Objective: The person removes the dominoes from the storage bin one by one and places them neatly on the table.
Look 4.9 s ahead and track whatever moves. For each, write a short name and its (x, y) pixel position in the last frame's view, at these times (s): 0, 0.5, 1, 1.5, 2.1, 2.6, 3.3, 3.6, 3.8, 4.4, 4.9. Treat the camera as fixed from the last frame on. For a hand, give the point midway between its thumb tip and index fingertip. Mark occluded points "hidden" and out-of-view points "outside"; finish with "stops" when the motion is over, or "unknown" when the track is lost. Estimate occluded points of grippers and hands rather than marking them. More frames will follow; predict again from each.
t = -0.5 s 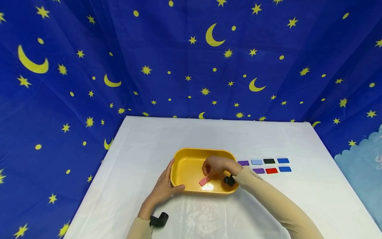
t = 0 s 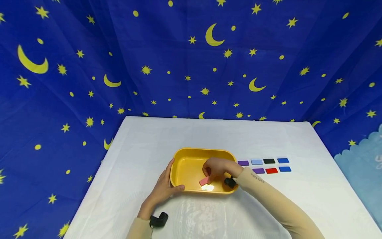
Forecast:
pink domino: (204, 181) (204, 177) (209, 167) (238, 160) (259, 175) (260, 180) (261, 180) stops
right hand: (207, 181) (206, 178) (211, 168) (239, 160) (261, 173) (262, 178) (264, 180) (265, 179) (263, 174) (232, 157) (217, 164)

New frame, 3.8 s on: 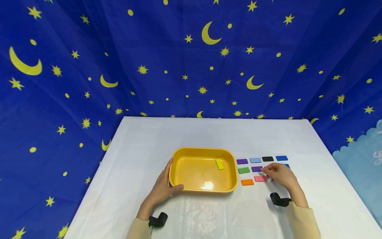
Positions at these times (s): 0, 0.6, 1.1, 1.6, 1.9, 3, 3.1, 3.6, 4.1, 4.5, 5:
yellow domino: (220, 164) (220, 164) (215, 164) (209, 164) (205, 167) (202, 170) (202, 170) (202, 171) (203, 172) (203, 170) (211, 164)
right hand: (262, 172) (231, 156) (216, 163) (213, 167) (208, 170) (205, 173) (206, 173) (205, 173) (206, 173) (205, 170) (212, 162)

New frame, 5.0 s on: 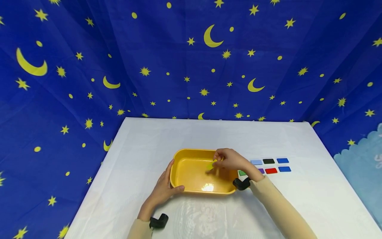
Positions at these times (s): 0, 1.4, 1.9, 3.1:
yellow domino: (212, 165) (274, 179) stops
right hand: (213, 164) (277, 175) stops

